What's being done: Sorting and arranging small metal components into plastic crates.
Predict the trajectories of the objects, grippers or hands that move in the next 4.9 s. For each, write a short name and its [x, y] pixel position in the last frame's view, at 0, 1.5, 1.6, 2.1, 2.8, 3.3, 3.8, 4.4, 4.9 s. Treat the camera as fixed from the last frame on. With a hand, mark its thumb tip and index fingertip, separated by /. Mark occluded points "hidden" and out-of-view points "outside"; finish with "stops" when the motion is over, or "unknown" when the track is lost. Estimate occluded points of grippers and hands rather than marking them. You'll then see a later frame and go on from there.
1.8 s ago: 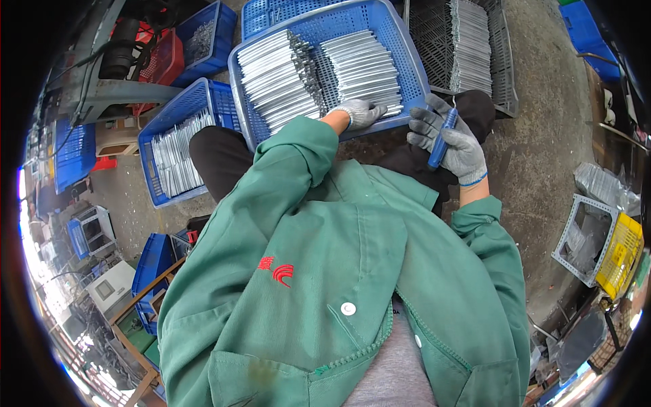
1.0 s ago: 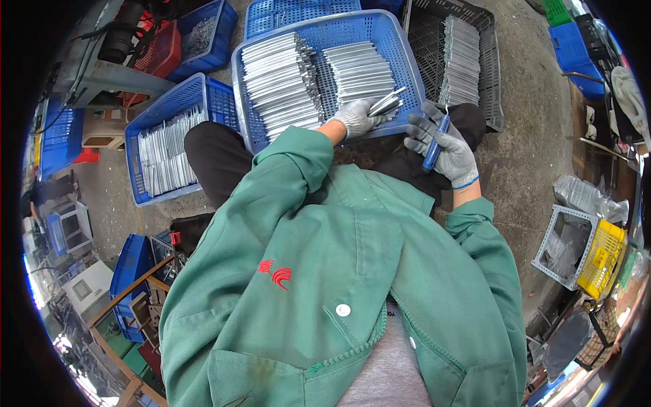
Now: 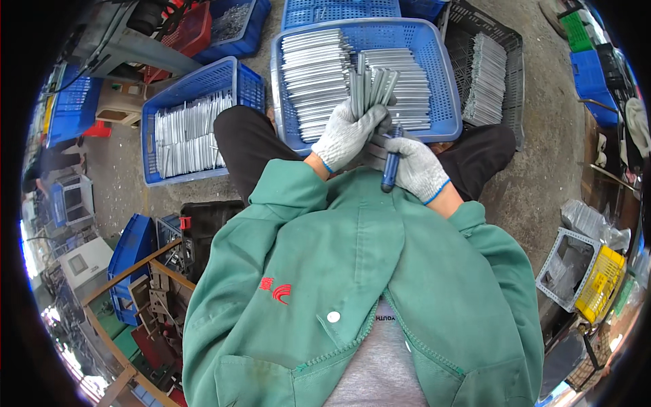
blue-handled deburring tool: [393, 159] [380, 160] [379, 164] [377, 158] [374, 165] [374, 166] [389, 140] [387, 144] [382, 145]
bunch of silver metal tubes: [367, 102] [319, 155] [319, 156] [320, 159] [320, 161] [321, 162] [326, 125] [325, 129] [327, 135]
left hand: [381, 111]/[385, 109] [320, 167]/[322, 151] [320, 165]/[320, 150] [321, 164]/[322, 152] [312, 164]/[326, 148] [313, 165]/[327, 150] [320, 129]/[326, 115] [328, 140]/[333, 127] [331, 146]/[338, 134]
right hand: [390, 143]/[373, 128] [374, 160]/[380, 157] [375, 162]/[380, 157] [373, 158]/[378, 155] [371, 164]/[375, 163] [371, 165]/[374, 161] [384, 144]/[387, 138] [383, 146]/[385, 142] [382, 146]/[385, 143]

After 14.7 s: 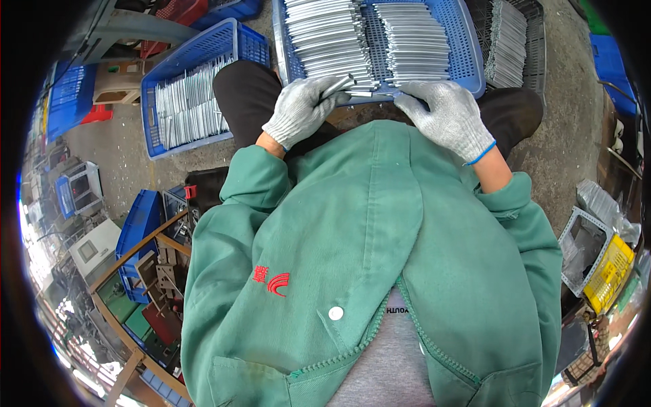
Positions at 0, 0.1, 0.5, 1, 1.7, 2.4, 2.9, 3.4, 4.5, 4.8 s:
blue-handled deburring tool: [409, 97] [404, 99] [399, 105] [398, 106] [396, 108] [412, 91] [386, 94] [311, 112] [293, 117] [295, 129]
bunch of silver metal tubes: [329, 91] [329, 92] [329, 99] [330, 104] [331, 105] [333, 71] [305, 89] [257, 139] [242, 154] [242, 156]
left hand: [341, 98]/[344, 87] [341, 102]/[342, 93] [344, 106]/[343, 98] [345, 107]/[345, 98] [344, 106]/[348, 97] [339, 72]/[339, 66] [324, 94]/[322, 85] [281, 140]/[281, 127] [267, 141]/[262, 130] [268, 143]/[263, 132]
right hand: [402, 100]/[407, 96] [400, 105]/[403, 97] [395, 107]/[401, 103] [395, 106]/[402, 108] [392, 111]/[395, 111] [403, 94]/[406, 82] [382, 101]/[382, 91] [310, 114]/[314, 104] [286, 119]/[293, 113] [291, 129]/[296, 121]

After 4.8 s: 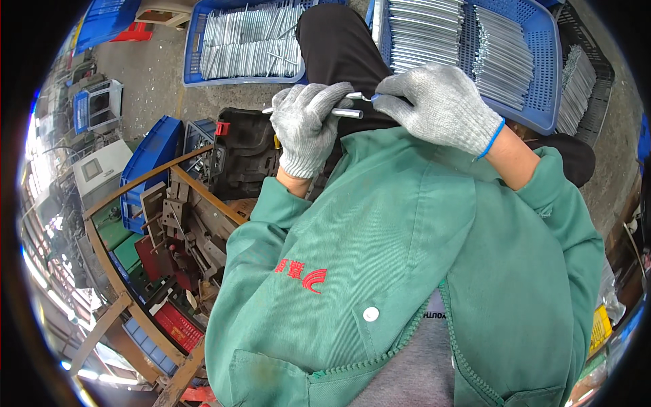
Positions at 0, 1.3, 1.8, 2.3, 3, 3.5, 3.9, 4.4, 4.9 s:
blue-handled deburring tool: [389, 99] [392, 105] [392, 98] [388, 89] [424, 69] [559, 149] [558, 154] [559, 150] [558, 147]
bunch of silver metal tubes: [315, 106] [320, 111] [318, 111] [322, 104] [327, 95] [434, 36] hidden hidden hidden
bunch of silver metal tubes: hidden hidden hidden hidden hidden [496, 94] [496, 94] [493, 96] [511, 106]
left hand: [349, 101]/[348, 88] [351, 113]/[348, 103] [349, 114]/[347, 105] unknown
right hand: [386, 96]/[390, 90] [393, 101]/[400, 95] [391, 99]/[403, 98] [386, 90]/[393, 83] [423, 78]/[424, 72] [558, 143]/[559, 141] [557, 150]/[564, 145] [555, 144]/[563, 138] [555, 141]/[562, 136]

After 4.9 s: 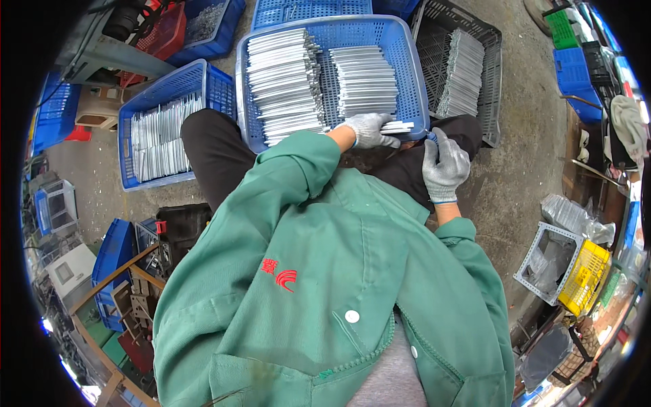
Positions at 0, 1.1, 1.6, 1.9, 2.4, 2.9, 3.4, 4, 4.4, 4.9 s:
blue-handled deburring tool: [434, 142] [350, 146] [354, 122] [352, 131] [349, 138] [346, 137] [343, 138] [349, 129] [355, 137] [351, 141]
bunch of silver metal tubes: [384, 127] [311, 102] [274, 122] [273, 129] [275, 138] [275, 145] [272, 146] [277, 128] [288, 121] [285, 131]
left hand: [395, 136]/[389, 124] [327, 110]/[331, 98] [286, 136]/[288, 126] [281, 139]/[286, 130] [286, 149]/[288, 133] [283, 151]/[284, 133] [282, 152]/[283, 136] [284, 134]/[282, 120] [289, 125]/[288, 115] [296, 140]/[300, 134]
right hand: [429, 139]/[434, 130] [340, 153]/[349, 147] [349, 126]/[352, 113] [351, 134]/[352, 122] [344, 141]/[349, 130] [342, 140]/[348, 132] [338, 143]/[342, 132] [343, 134]/[347, 129] [351, 136]/[358, 136] [348, 142]/[354, 136]

